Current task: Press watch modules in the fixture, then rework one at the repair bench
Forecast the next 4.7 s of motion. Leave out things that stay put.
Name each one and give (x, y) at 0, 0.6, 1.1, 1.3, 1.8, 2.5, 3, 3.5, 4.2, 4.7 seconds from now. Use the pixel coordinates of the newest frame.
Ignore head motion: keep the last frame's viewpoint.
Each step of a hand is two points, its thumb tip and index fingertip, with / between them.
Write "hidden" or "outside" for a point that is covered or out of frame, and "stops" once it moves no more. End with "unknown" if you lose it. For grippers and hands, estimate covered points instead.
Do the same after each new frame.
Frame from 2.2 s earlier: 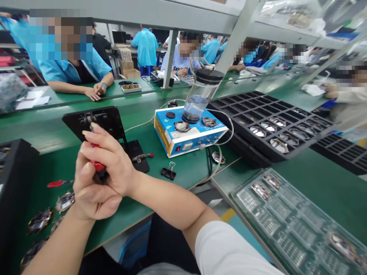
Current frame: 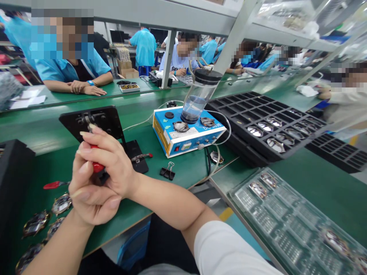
right hand: (71, 191)/(72, 150) (71, 189)/(73, 150) (71, 189)/(72, 150) (73, 189)/(72, 152) (66, 190)/(74, 150) (66, 190)/(72, 151) (66, 187)/(72, 152) (67, 188)/(72, 150) (67, 199)/(88, 149) (69, 203)/(89, 147)

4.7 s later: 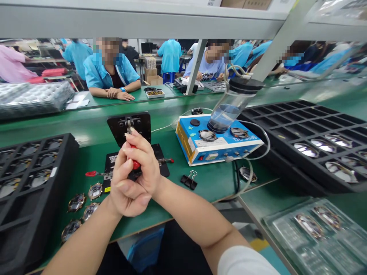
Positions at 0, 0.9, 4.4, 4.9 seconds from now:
red-handled press lever: (135, 161) (135, 161) (142, 151) (139, 151)
left hand: (147, 196)/(129, 163) (147, 197)/(129, 164) (163, 198)/(139, 157) (160, 202)/(134, 161)

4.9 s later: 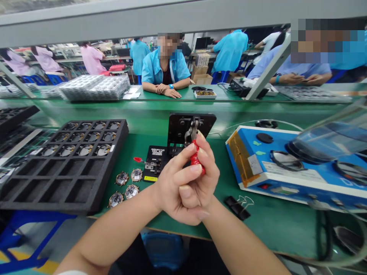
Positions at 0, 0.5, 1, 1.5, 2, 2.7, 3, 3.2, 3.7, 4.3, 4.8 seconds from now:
red-handled press lever: (196, 159) (175, 165) (169, 164) (170, 164) (169, 164) (170, 163) (170, 163) (170, 164) (174, 163) (181, 164) (178, 164)
left hand: (208, 225)/(198, 171) (195, 214)/(193, 173) (189, 213)/(192, 173) (191, 211)/(193, 173) (190, 212)/(189, 173) (188, 212)/(188, 171) (188, 213)/(188, 172) (188, 212)/(189, 171) (189, 219)/(178, 173) (159, 162)/(152, 145) (169, 166)/(167, 148)

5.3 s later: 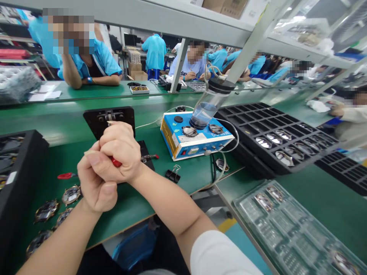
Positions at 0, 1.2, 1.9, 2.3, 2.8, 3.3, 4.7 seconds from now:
red-handled press lever: (116, 160) (115, 160) (115, 160) (115, 158) (107, 67) (104, 91) (104, 91)
left hand: (117, 182)/(114, 152) (118, 182)/(113, 166) (118, 181)/(113, 168) (108, 175)/(103, 160) (93, 144)/(89, 139) (126, 167)/(121, 155) (130, 185)/(123, 170)
right hand: (87, 153)/(100, 158) (76, 157)/(97, 156) (78, 156)/(97, 156) (84, 142)/(98, 155) (90, 76)/(104, 69) (120, 165)/(121, 149) (117, 176)/(121, 168)

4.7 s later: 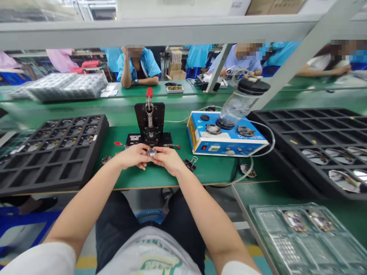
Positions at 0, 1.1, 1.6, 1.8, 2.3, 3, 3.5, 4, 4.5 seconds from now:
rose-gold watch module: (151, 153) (147, 183) (142, 189) (141, 189) (141, 191) (135, 192) (135, 198) stops
black binder clip: (190, 165) (190, 165) (190, 165) (190, 165) (190, 165) (189, 166) (161, 186) (156, 191) (154, 189)
left hand: (156, 161)/(152, 152) (145, 189)/(148, 182) (146, 191)/(147, 185) (145, 191)/(147, 185) (145, 193)/(147, 187) (140, 189)/(142, 191) (140, 197)/(144, 197) stops
right hand: (148, 153)/(151, 149) (148, 185)/(150, 178) (143, 192)/(147, 189) (143, 192)/(147, 190) (142, 194)/(146, 192) (185, 158)/(196, 167) (165, 189)/(169, 170) (161, 195)/(163, 174) (160, 196)/(163, 173)

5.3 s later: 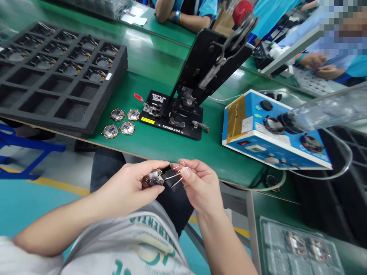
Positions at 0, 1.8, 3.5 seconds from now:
rose-gold watch module: (154, 179) (206, 154) (208, 157)
black binder clip: (171, 176) (217, 151) (219, 154)
rose-gold watch module: (110, 131) (113, 130) (128, 134)
left hand: (161, 185)/(170, 165) (120, 140)/(115, 125) (130, 139)/(121, 126)
right hand: (180, 169)/(181, 162) (221, 145)/(224, 146) (255, 225)/(253, 218)

